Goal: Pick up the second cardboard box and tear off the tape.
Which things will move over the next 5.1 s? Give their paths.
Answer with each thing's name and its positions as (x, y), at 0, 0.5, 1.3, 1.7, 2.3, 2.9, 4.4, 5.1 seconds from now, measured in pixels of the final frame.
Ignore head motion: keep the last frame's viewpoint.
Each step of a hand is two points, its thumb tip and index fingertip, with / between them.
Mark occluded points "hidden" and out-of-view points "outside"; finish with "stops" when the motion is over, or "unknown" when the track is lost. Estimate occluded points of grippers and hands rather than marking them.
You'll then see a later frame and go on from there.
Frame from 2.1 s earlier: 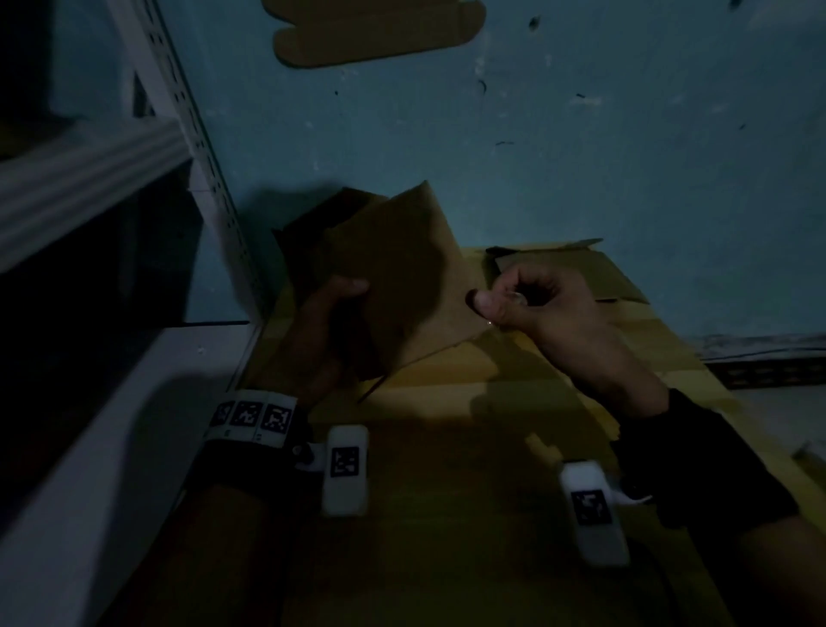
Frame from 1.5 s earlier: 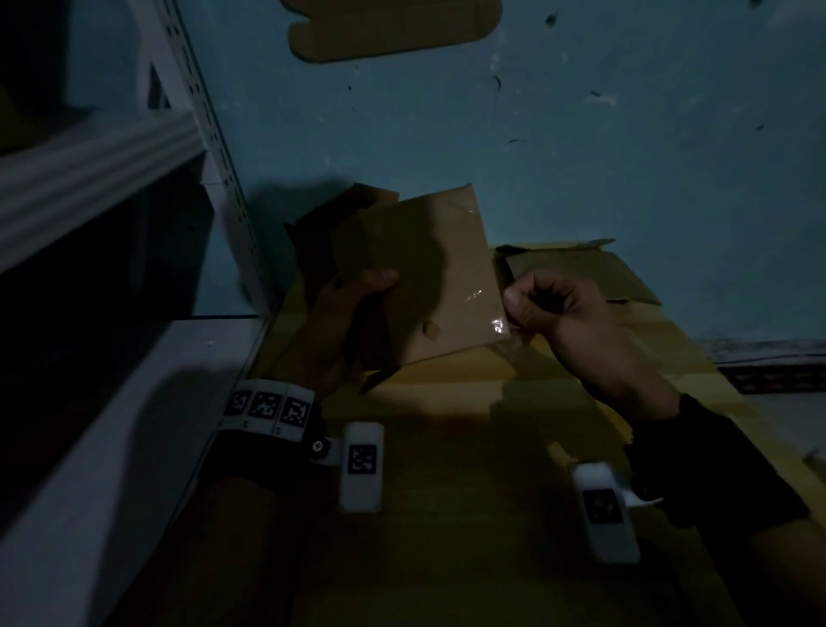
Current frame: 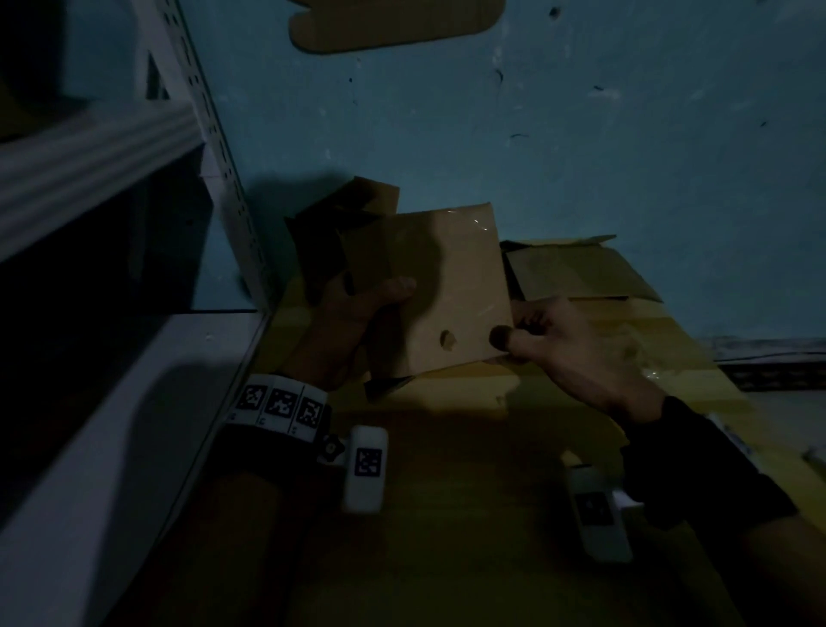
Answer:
small taped cardboard box: (430, 295) (427, 296) (430, 303) (425, 294) (432, 288) (423, 279) (428, 274) (443, 353)
crumpled strip of clear tape: (499, 331) (501, 333) (503, 340) (498, 325) (514, 325) (512, 314) (536, 276) (508, 292)
left hand: (416, 281)/(401, 256) (405, 281)/(400, 260) (412, 286)/(403, 273) (416, 277)/(395, 268) (409, 277)/(399, 265) (392, 271)/(390, 257) (417, 286)/(410, 275) (483, 263)/(499, 231)
right hand: (490, 333)/(482, 337) (501, 338)/(484, 355) (493, 343)/(487, 363) (497, 332)/(509, 323) (518, 320)/(520, 333) (510, 310)/(514, 324) (570, 246)/(517, 285) (537, 241)/(519, 274)

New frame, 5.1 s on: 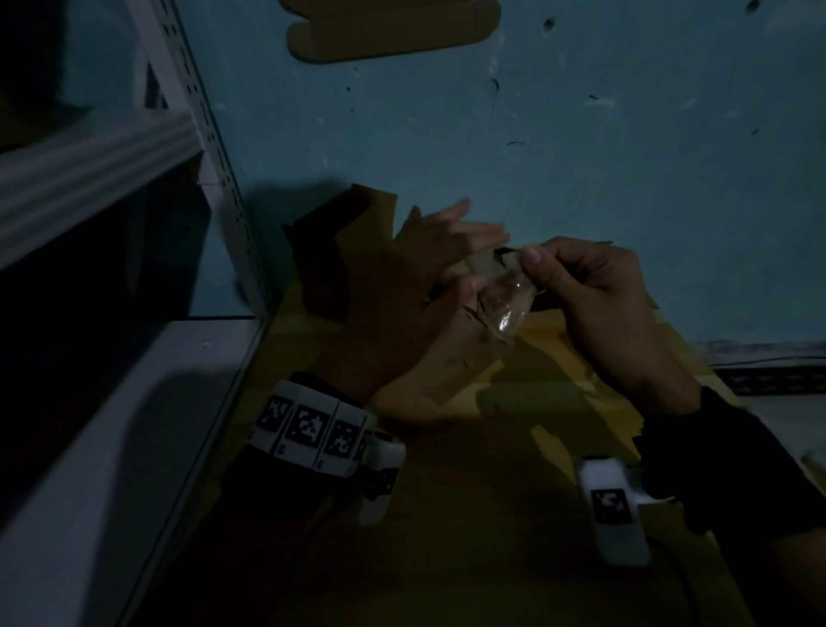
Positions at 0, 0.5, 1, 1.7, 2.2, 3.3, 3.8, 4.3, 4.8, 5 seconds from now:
small taped cardboard box: (441, 356) (441, 356) (441, 356) (441, 356) (441, 356) (457, 337) (457, 341) stops
crumpled strip of clear tape: (506, 300) (503, 316) (488, 321) (488, 314) (495, 298) (494, 221) (483, 210) (519, 235) (522, 237) (530, 227)
left hand: (481, 272)/(496, 240) (485, 316)/(489, 287) (481, 305)/(475, 296) (476, 287)/(467, 284) (495, 288)/(470, 242) (466, 304)/(451, 260) (469, 309)/(457, 269) (497, 329)/(425, 226) (476, 316)/(430, 240) (473, 320)/(463, 270)
right hand: (534, 250)/(517, 282) (534, 256)/(504, 305) (497, 284)/(504, 316) (507, 272)/(483, 314) (553, 240)/(495, 298) (547, 234)/(547, 241) (531, 263)/(527, 256) (511, 256)/(530, 317) (525, 256)/(543, 306) (535, 248)/(553, 295)

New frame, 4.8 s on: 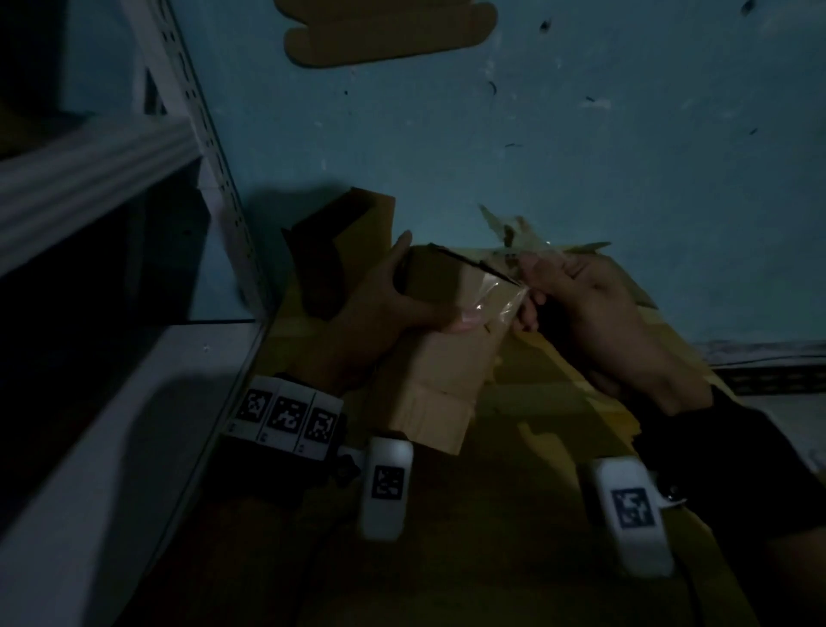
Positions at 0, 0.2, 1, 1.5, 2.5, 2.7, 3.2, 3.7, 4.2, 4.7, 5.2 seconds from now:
crumpled strip of clear tape: (519, 239) (526, 229) (580, 231) (596, 243) hidden hidden hidden hidden hidden hidden hidden
left hand: (473, 319)/(428, 243) (471, 322)/(461, 273) (477, 327)/(474, 297) (496, 347)/(459, 241) (462, 311)/(390, 232) (447, 294)/(398, 232) (474, 280)/(404, 227) (464, 287)/(402, 229) (463, 285)/(418, 243) (464, 287)/(411, 236) (470, 292)/(418, 236)
right hand: (522, 258)/(541, 308) (532, 250)/(550, 296) (579, 234)/(557, 229) (610, 221)/(538, 230) (486, 297)/(502, 261) (468, 318)/(494, 262) (480, 296)/(501, 265) (487, 297)/(503, 275) (491, 296)/(513, 285) (473, 312)/(512, 287) (488, 298)/(519, 287)

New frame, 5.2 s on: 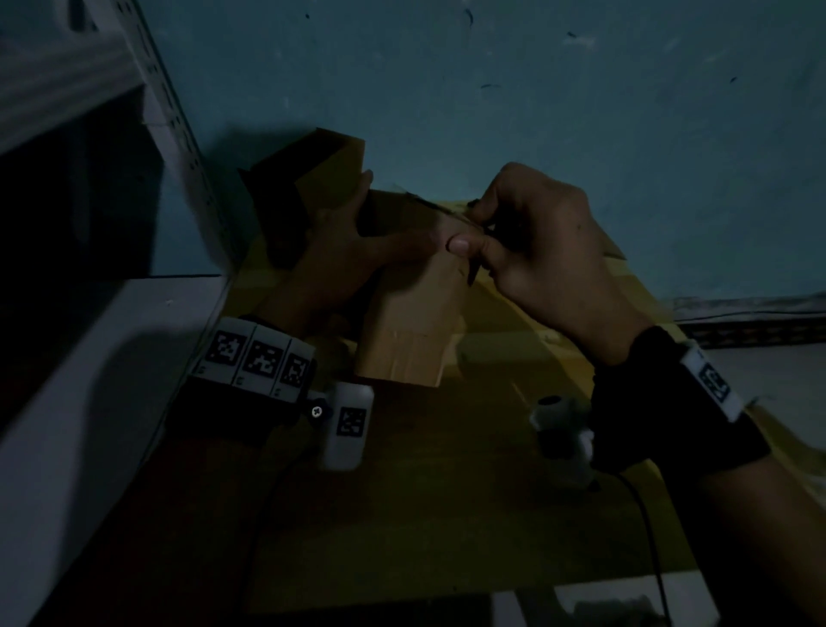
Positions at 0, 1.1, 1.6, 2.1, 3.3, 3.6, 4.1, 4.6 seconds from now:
small taped cardboard box: (413, 287) (410, 286) (408, 281) (403, 273) (416, 271) (418, 273) (414, 273) (407, 272)
left hand: (434, 233)/(384, 177) (433, 229)/(380, 181) (433, 230)/(371, 178) (415, 217)/(373, 178) (440, 210)/(361, 169) (433, 230)/(345, 165) (432, 229)/(354, 169) (427, 220)/(377, 187)
right hand: (452, 239)/(483, 228) (435, 236)/(480, 230) (443, 226)/(469, 219) (435, 225)/(455, 219) (465, 209)/(467, 237) (469, 226)/(464, 250) (463, 227)/(465, 253) (479, 210)/(485, 242)

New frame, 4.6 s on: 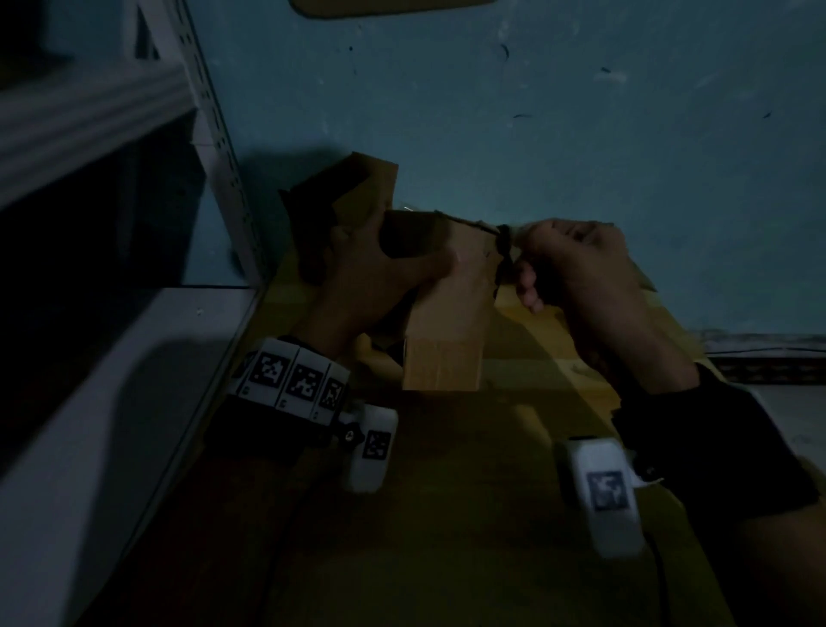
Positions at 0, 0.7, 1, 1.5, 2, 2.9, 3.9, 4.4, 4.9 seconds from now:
small taped cardboard box: (441, 297) (446, 301) (447, 306) (464, 333) (466, 277) (457, 275) (421, 301) (432, 321) (433, 331)
strip of clear tape: hidden hidden hidden (505, 256) (545, 249) (552, 267) (550, 263) (521, 251) hidden
left hand: (466, 249)/(414, 213) (451, 336)/(440, 191) (441, 354)/(450, 210) (460, 375)/(484, 241) (424, 265)/(441, 209) (438, 312)/(424, 225) (414, 254)/(392, 222) (419, 251)/(412, 242) (434, 258)/(427, 252)
right hand: (518, 240)/(524, 272) (588, 227)/(581, 212) (595, 203)/(571, 215) (504, 266)/(506, 256) (550, 240)/(550, 252) (559, 260)/(559, 273) (606, 251)/(591, 256) (532, 245)/(518, 220) (519, 316)/(531, 286)

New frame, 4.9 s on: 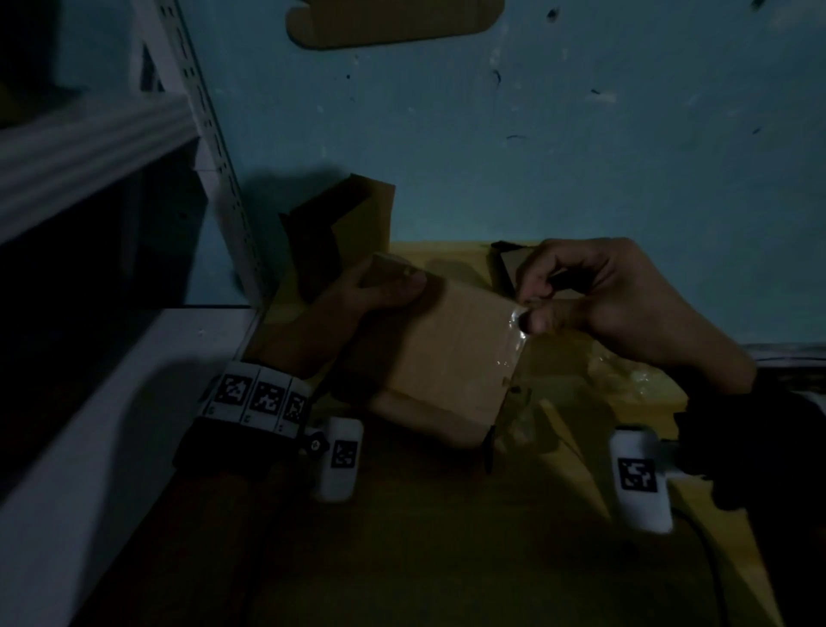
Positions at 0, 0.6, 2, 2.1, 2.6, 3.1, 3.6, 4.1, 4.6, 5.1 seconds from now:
small taped cardboard box: (430, 350) (437, 357) (428, 351) (432, 340) (432, 344) (432, 357) (425, 361) (425, 381) (429, 390) (430, 395)
left hand: (429, 280)/(423, 272) (430, 281)/(438, 285) (416, 272)/(428, 285) (419, 260)/(425, 274) (418, 261)/(423, 267) (426, 276)/(426, 286) (425, 280)/(427, 299) (428, 301)/(423, 324) (434, 311)/(428, 334) (434, 311)/(428, 334)
right hand: (514, 335)/(525, 305) (524, 346)/(544, 323) (513, 318)/(530, 294) (518, 297)/(533, 273) (511, 311)/(522, 285) (511, 324)/(518, 312) (501, 320)/(504, 303) (498, 338)/(510, 339) (510, 343)/(501, 345) (515, 337)/(510, 349)

